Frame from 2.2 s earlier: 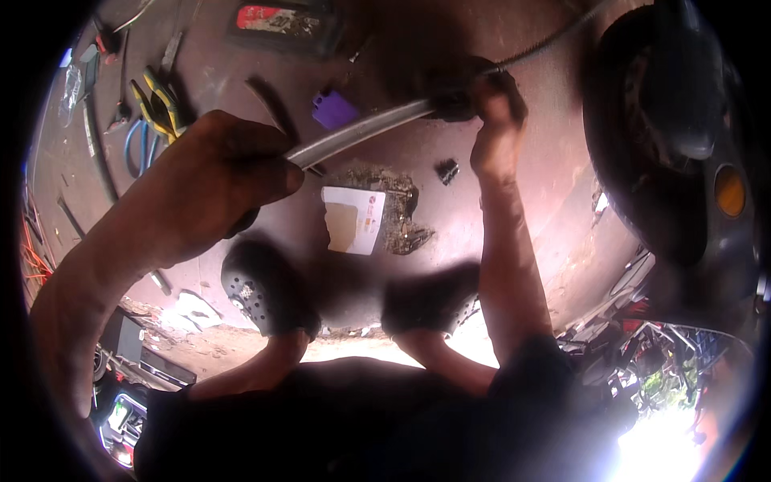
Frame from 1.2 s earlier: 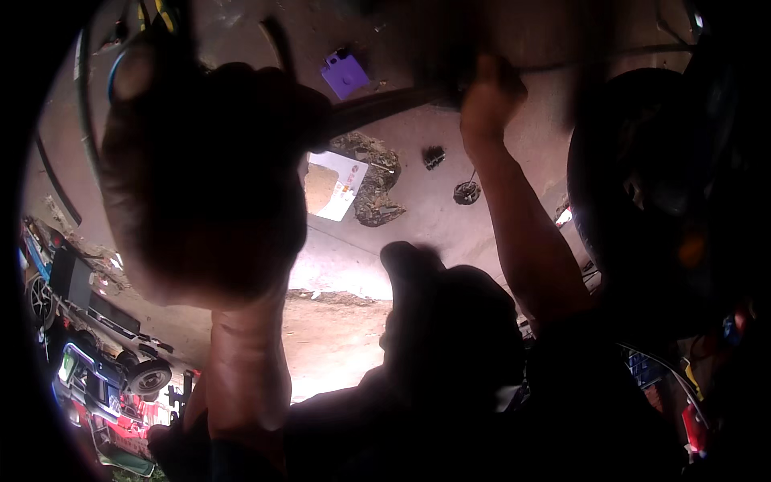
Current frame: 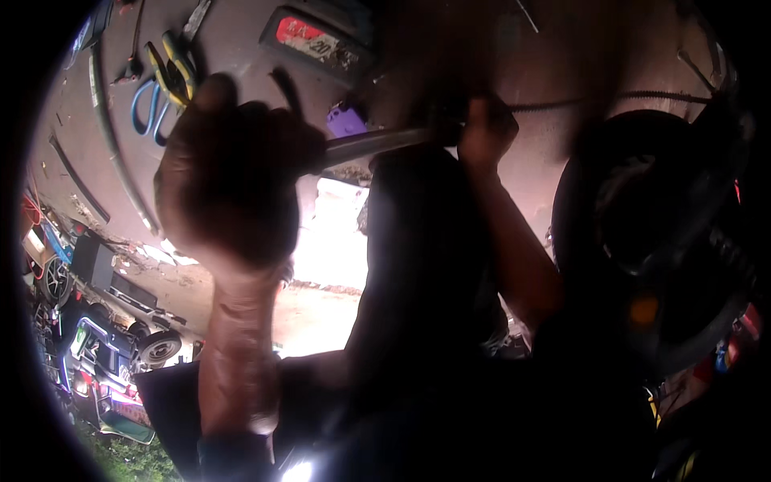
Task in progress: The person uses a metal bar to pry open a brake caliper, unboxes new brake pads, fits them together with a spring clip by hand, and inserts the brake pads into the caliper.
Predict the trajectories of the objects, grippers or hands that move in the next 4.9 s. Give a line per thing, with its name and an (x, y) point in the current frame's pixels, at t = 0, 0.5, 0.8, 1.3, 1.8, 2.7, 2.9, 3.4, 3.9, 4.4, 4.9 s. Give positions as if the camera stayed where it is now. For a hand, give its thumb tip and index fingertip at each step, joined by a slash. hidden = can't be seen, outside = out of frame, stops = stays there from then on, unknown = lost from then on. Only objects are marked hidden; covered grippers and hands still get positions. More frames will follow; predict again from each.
flat metal pry bar: (355, 146) (382, 206) (391, 230) (373, 232) (363, 223) (349, 196) (344, 190) (356, 203) (361, 200) (331, 204) (368, 199)
dark brake caliper on hose: (448, 123) (451, 103) (430, 105) (434, 103) (438, 101) (443, 96) (438, 91) (443, 104) (445, 108) (434, 103) (442, 112)
left hand: (243, 122)/(251, 82) (253, 288)/(262, 289) (238, 320)/(277, 323) (216, 306)/(262, 322) (332, 289)/(333, 265) (310, 260)/(293, 239) (307, 254)/(293, 247) (329, 258)/(323, 262) (344, 258)/(335, 259) (304, 254)/(295, 259) (334, 257)/(323, 265)
right hand: (471, 91)/(472, 94) (477, 83)/(474, 86) (461, 77)/(463, 76) (467, 74)/(464, 74) (464, 68)/(465, 64) (464, 71)/(454, 47) (471, 67)/(465, 48) (475, 70)/(464, 57) (474, 89)/(483, 75) (469, 84)/(471, 66) (473, 95)/(475, 72)

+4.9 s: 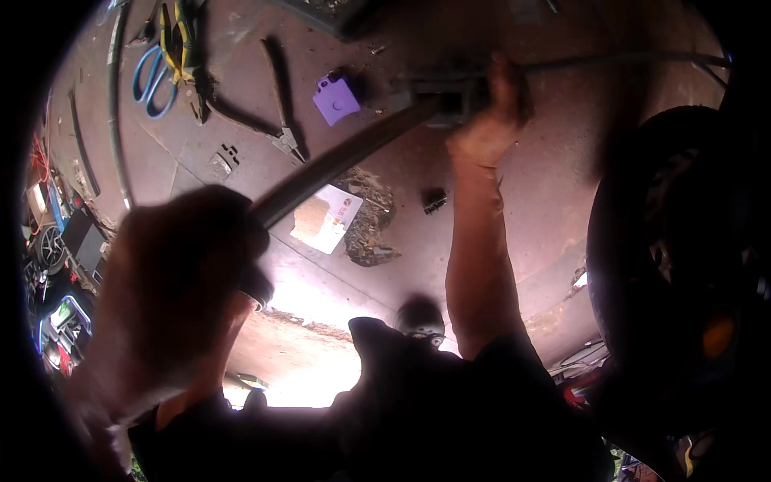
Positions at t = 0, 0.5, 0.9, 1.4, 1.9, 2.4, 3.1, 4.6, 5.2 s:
flat metal pry bar: (323, 170) (308, 198) (313, 208) (322, 207) (323, 205) (307, 218) (137, 238) stops
left hand: (254, 248)/(244, 262) (253, 259)/(252, 275) (262, 264)/(262, 284) (266, 274)/(267, 290) (267, 267)/(268, 283) (269, 239)/(260, 263) (146, 225)/(146, 217) (335, 104)/(353, 68) (334, 96)/(354, 66)
right hand: (481, 70)/(483, 48) (478, 61)/(479, 44) (497, 53)/(480, 50) (505, 51)/(473, 57) (507, 50)/(471, 55) (489, 45)/(487, 43) (496, 48)/(482, 55) (355, 116)/(363, 99) (342, 111)/(366, 88)

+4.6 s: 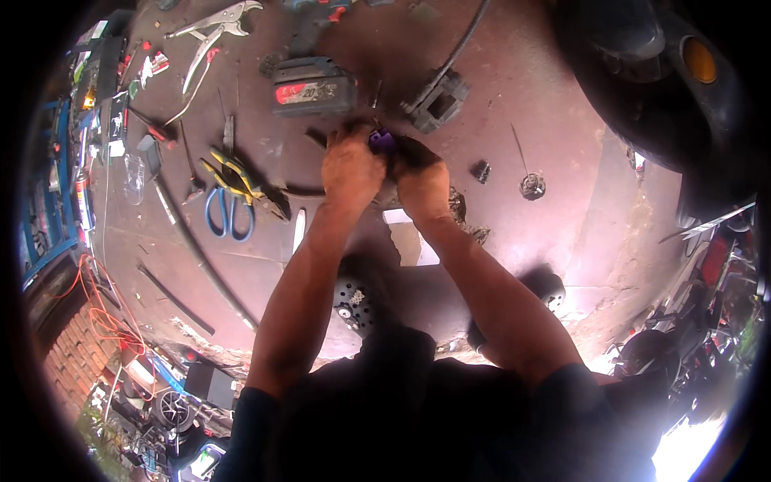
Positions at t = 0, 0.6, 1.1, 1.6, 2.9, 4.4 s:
purple brake pad pair: (382, 142) (375, 139) (380, 152) (377, 158) (366, 176) (352, 187)
left hand: (377, 154)/(372, 124) (373, 146)/(371, 122) (373, 166)/(361, 143) (370, 175)/(356, 146) (337, 198)/(333, 183) (336, 201)/(323, 171)
right hand: (395, 151)/(392, 139) (384, 153)/(388, 130) (394, 160)/(391, 142) (392, 158)/(380, 150) (392, 185)/(374, 144) (384, 196)/(353, 169)

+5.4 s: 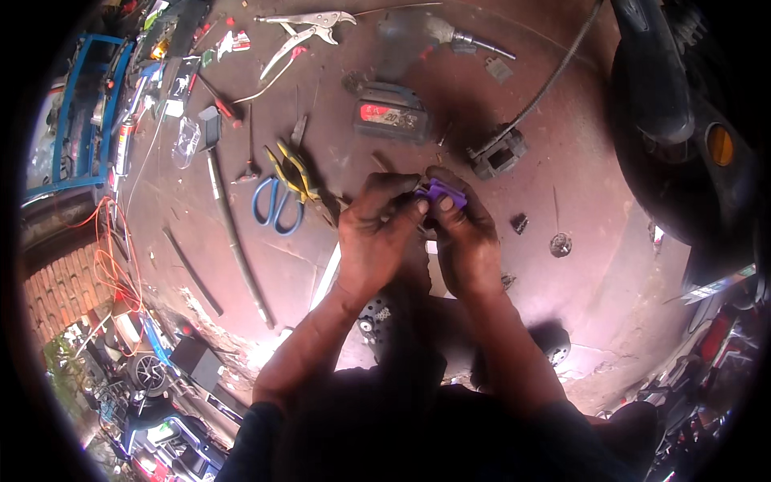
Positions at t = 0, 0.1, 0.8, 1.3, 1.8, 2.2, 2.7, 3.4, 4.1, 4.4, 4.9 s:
purple brake pad pair: (443, 195) (450, 191) (445, 192) (455, 194) (449, 192) (454, 196) (467, 167) (478, 151) (493, 158) (497, 158) (493, 153)
left hand: (420, 204)/(417, 179) (428, 204)/(423, 178) (427, 205)/(430, 171) (425, 212)/(433, 180) (417, 194)/(415, 174) (435, 202)/(428, 188) (456, 166)/(448, 161) (466, 149)/(455, 137) (478, 172)/(476, 159) (487, 171)/(487, 158) (482, 169)/(488, 151)
right hand: (443, 195)/(433, 177) (452, 192)/(440, 175) (466, 184)/(440, 171) (467, 186)/(443, 176) (460, 182)/(450, 168) (458, 192)/(446, 178) (538, 162)/(533, 143) (530, 134)/(498, 129) (533, 132)/(495, 132) (537, 128)/(496, 134) (531, 125)/(493, 139)

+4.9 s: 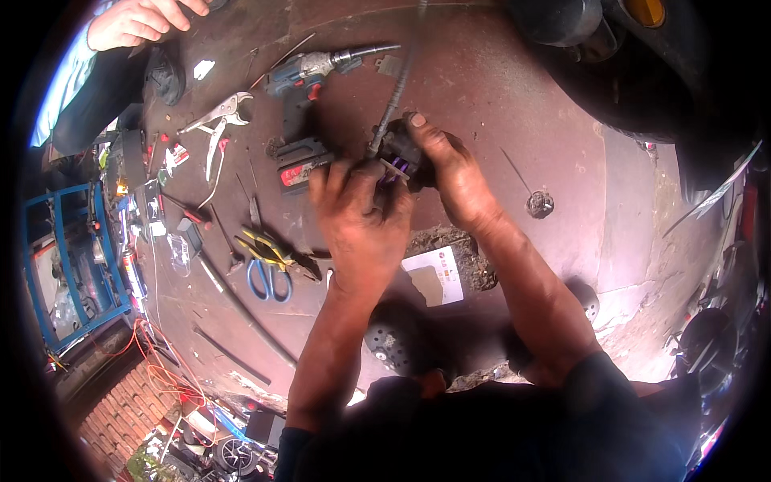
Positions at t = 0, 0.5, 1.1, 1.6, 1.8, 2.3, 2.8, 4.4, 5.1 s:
dark brake caliper on hose: (406, 154) (404, 155) (408, 158) (402, 158) (404, 160) (401, 172) (386, 169) (446, 143) (415, 154)
small metal retaining pin: (372, 154) (372, 154) (372, 154) (372, 154) (372, 154) (372, 154) hidden (376, 147) (339, 215)
left hand: (397, 186)/(387, 169) (396, 184)/(384, 172) (399, 189)/(392, 165) (395, 187)/(392, 163) (394, 191)/(392, 162) (411, 217)/(408, 177) (404, 203)/(331, 155) (389, 172)/(382, 154) (333, 226)/(339, 211)
right hand: (421, 117)/(399, 148) (422, 118)/(393, 135) (429, 122)/(398, 140) (427, 121)/(397, 139) (428, 120)/(396, 138) (428, 133)/(399, 140) (433, 105)/(386, 125) (457, 78)/(434, 89) (423, 113)/(409, 99)

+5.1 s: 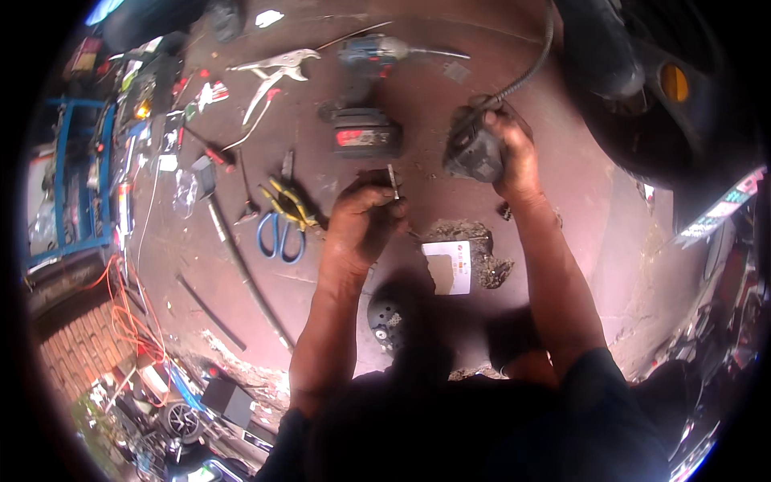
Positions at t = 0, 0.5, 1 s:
dark brake caliper on hose: (475, 147) (477, 151) (358, 169)
small metal retaining pin: (393, 182) (363, 203) (331, 353)
left hand: (383, 191)/(390, 180) (356, 215)/(362, 187) (316, 381)/(310, 361)
right hand: (492, 116)/(475, 103) (482, 133)/(475, 122) (350, 378)/(351, 342)

